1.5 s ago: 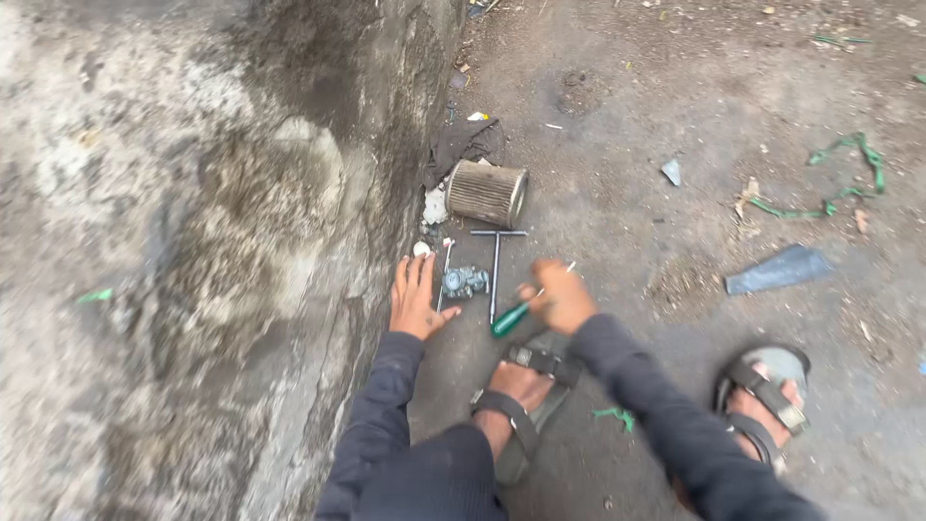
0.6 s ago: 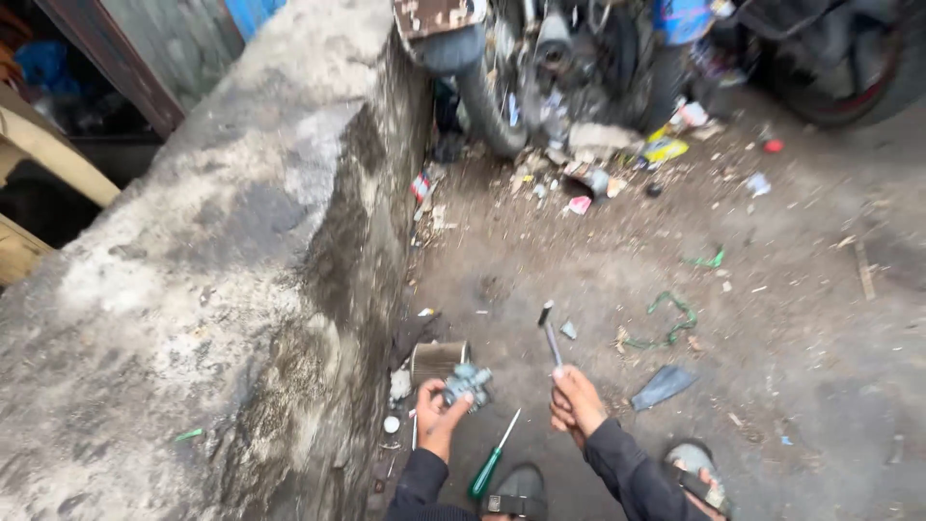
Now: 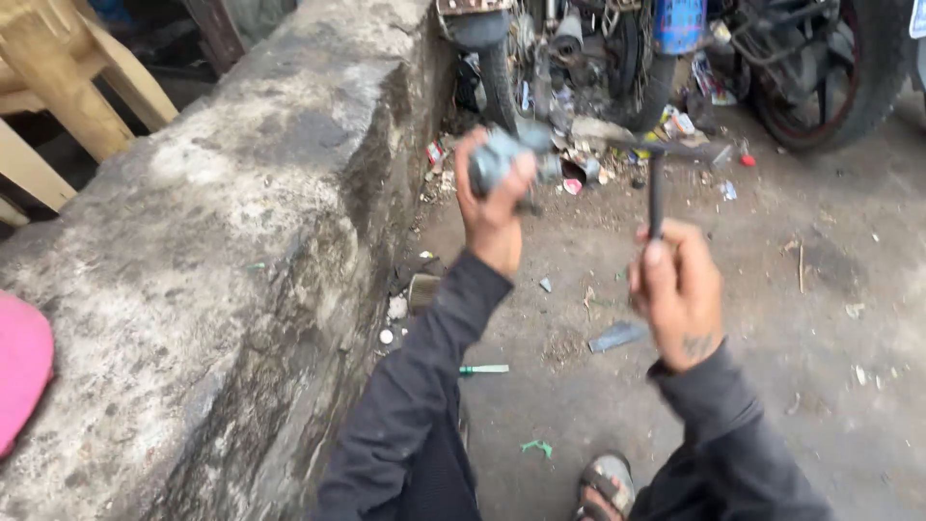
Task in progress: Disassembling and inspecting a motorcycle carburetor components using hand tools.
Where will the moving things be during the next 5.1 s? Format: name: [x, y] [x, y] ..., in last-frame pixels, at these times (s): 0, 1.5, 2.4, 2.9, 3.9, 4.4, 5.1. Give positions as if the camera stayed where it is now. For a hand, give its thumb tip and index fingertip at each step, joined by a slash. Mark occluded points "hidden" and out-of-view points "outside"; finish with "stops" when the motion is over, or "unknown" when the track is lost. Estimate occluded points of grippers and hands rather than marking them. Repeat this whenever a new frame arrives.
grey metal carburetor: [506, 159] [590, 282] [569, 282] [567, 282] [569, 295] stops
metal T-handle wrench: [655, 205] [633, 257] [645, 347] [629, 328] [633, 334] [661, 352] [677, 374]
left hand: [522, 176]/[487, 136] [622, 327]/[578, 237] [587, 294]/[568, 250] [589, 296]/[567, 253] [590, 315]/[573, 270] stops
right hand: [652, 249]/[641, 238] [628, 282]/[617, 280] [634, 370]/[639, 350] [621, 356]/[619, 337] [620, 368]/[613, 364] [645, 379]/[636, 370] [661, 397]/[652, 386]

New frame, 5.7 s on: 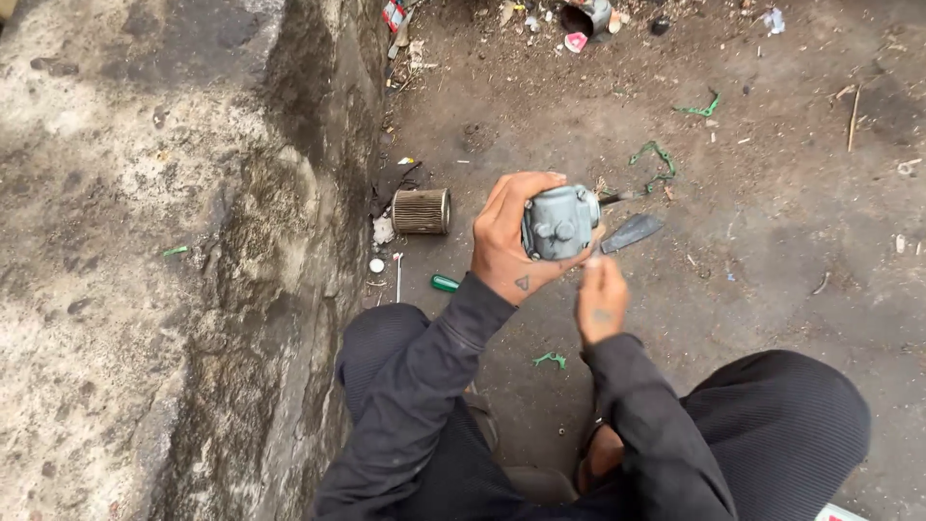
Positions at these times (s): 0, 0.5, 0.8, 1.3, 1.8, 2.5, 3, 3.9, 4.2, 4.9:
grey metal carburetor: [558, 223] [518, 174] [562, 198] [523, 205] [518, 232] [605, 320] [610, 319] [598, 328] [582, 382] [571, 383]
metal T-handle wrench: [598, 240] [551, 338] stops
green-handled screwdriver: [450, 285] [450, 285] [450, 285] [525, 258] [781, 168] outside outside [782, 395] [685, 458] [630, 452]
left hand: [593, 242]/[555, 183] [579, 179]/[510, 147] [601, 212]/[548, 180] [562, 219]/[521, 187] [567, 261]/[523, 212] [637, 351]/[630, 282] [639, 337]/[627, 280] [635, 327]/[598, 284] [581, 360]/[586, 351] [584, 363]/[594, 356]
right hand: [592, 261]/[586, 271] [490, 306]/[501, 284] [470, 299]/[476, 275] [451, 292]/[449, 288] [743, 113]/[785, 54] outside outside outside/[907, 447] [746, 492]/[740, 472] [650, 471]/[628, 453]

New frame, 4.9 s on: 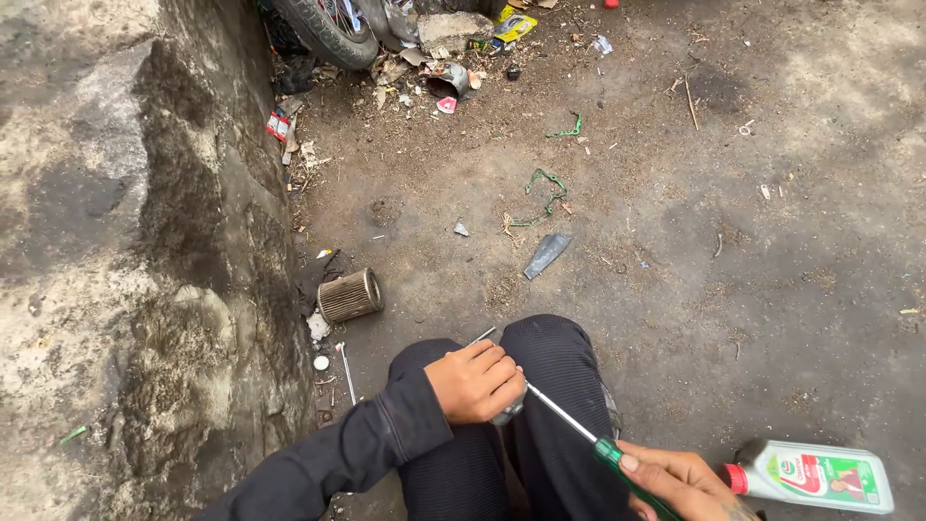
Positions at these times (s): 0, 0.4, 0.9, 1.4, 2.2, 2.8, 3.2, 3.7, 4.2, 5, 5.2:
grey metal carburetor: [506, 407] [505, 404] [502, 407] [491, 331] [425, 298] [384, 241] [387, 252] [390, 253] [396, 248] [398, 244] [398, 252]
green-handled screwdriver: [606, 450] [598, 451] [598, 451] [597, 368] [425, 237] [479, 293] [472, 304] [484, 304] [478, 310] [479, 310] [484, 300]
left hand: [512, 384]/[516, 374] [509, 382]/[516, 370] [499, 391]/[514, 374] [540, 339]/[484, 302] [386, 271]/[460, 260] [347, 220]/[374, 213] [340, 226]/[376, 219] [362, 232]/[380, 227] [367, 218]/[385, 219] [372, 218]/[387, 212] [376, 225]/[383, 224]
right hand: [626, 461]/[607, 453] [609, 476]/[598, 455] [620, 487]/[610, 427] [579, 397]/[568, 384] [445, 279]/[429, 249] [490, 290]/[475, 306] [479, 306]/[483, 328] [493, 317]/[497, 329] [500, 312]/[480, 337] [492, 321]/[485, 341] [490, 322]/[488, 308]

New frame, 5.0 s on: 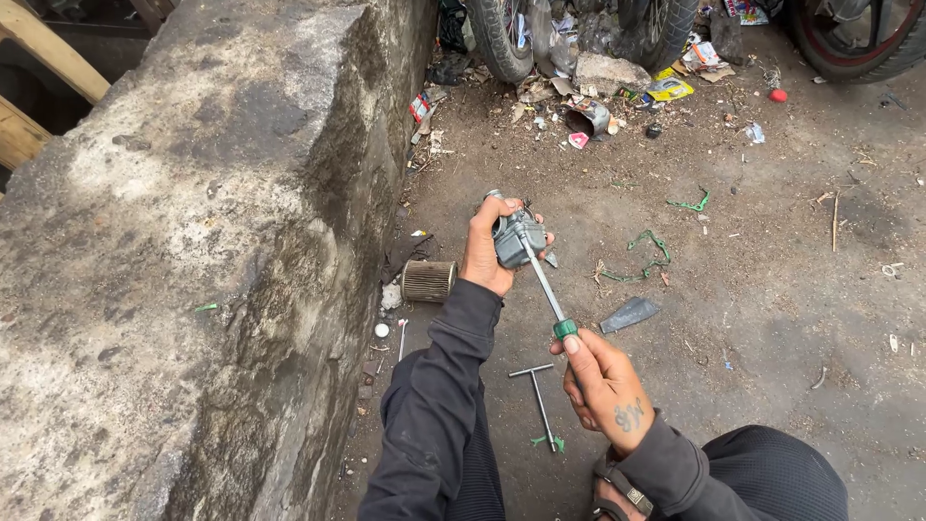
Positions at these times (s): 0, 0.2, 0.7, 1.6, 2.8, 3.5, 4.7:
grey metal carburetor: [517, 236] [511, 243] [500, 223] [561, 262] [531, 235] stops
green-handled screwdriver: [563, 327] [571, 321] [591, 303] [590, 266] [573, 338] stops
left hand: [509, 203]/[520, 204] [506, 210]/[509, 212] [472, 208]/[488, 194] [567, 226]/[563, 229] [507, 204]/[521, 200] [497, 202]/[514, 202] [509, 203]/[513, 198]
right hand: [573, 343]/[554, 356] [570, 342]/[569, 329] [591, 317]/[571, 322] [564, 296]/[594, 274] [579, 354]/[563, 353] [570, 359]/[570, 343] [591, 346]/[562, 358]

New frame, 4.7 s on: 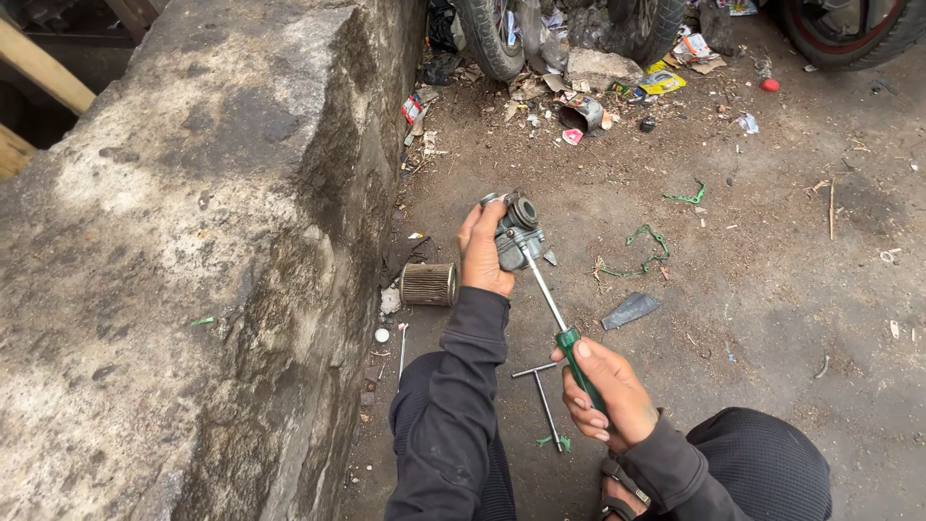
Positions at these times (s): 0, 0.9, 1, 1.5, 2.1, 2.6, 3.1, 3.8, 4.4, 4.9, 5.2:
grey metal carburetor: [517, 232] [514, 236] [522, 238] [534, 236] [575, 247] [593, 242] [547, 255] [512, 228] stops
green-handled screwdriver: [566, 337] [624, 305] [626, 299] [585, 240] [605, 256] [650, 260] [596, 286] [559, 341] stops
left hand: [495, 203]/[499, 198] [448, 208]/[502, 205] [447, 212]/[504, 206] [460, 219]/[506, 211] [509, 237]/[556, 204] [533, 234]/[574, 211] [541, 229]/[558, 223] [490, 207]/[522, 196] [497, 212]/[520, 195] [504, 218]/[526, 197] [517, 215]/[528, 200]
right hand: [586, 344]/[557, 358] [598, 329]/[604, 324] [593, 322]/[608, 307] [552, 259]/[567, 240] [595, 277]/[584, 255] [605, 274]/[626, 256] [573, 317]/[588, 281] [574, 350]/[560, 378] [572, 350]/[557, 379] [570, 351]/[544, 377] [558, 351]/[549, 375]

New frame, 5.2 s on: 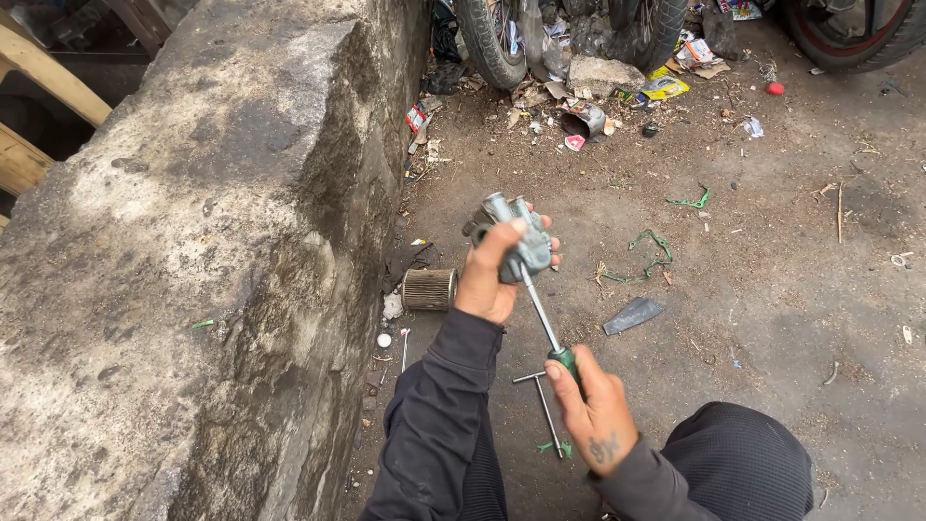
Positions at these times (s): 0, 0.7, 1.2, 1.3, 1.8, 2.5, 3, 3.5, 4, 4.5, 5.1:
left hand: [517, 225]/[530, 211] [496, 222]/[521, 214] [500, 229]/[526, 215] [503, 228]/[530, 213] [504, 226]/[520, 212] [496, 227]/[514, 216] stops
right hand: [560, 365]/[551, 389] [574, 356]/[558, 396] [569, 361]/[557, 398] [568, 362]/[554, 398] [568, 358]/[548, 394] [573, 353]/[556, 394] [573, 352]/[559, 395] [564, 355]/[558, 385] [569, 351]/[553, 391] stops

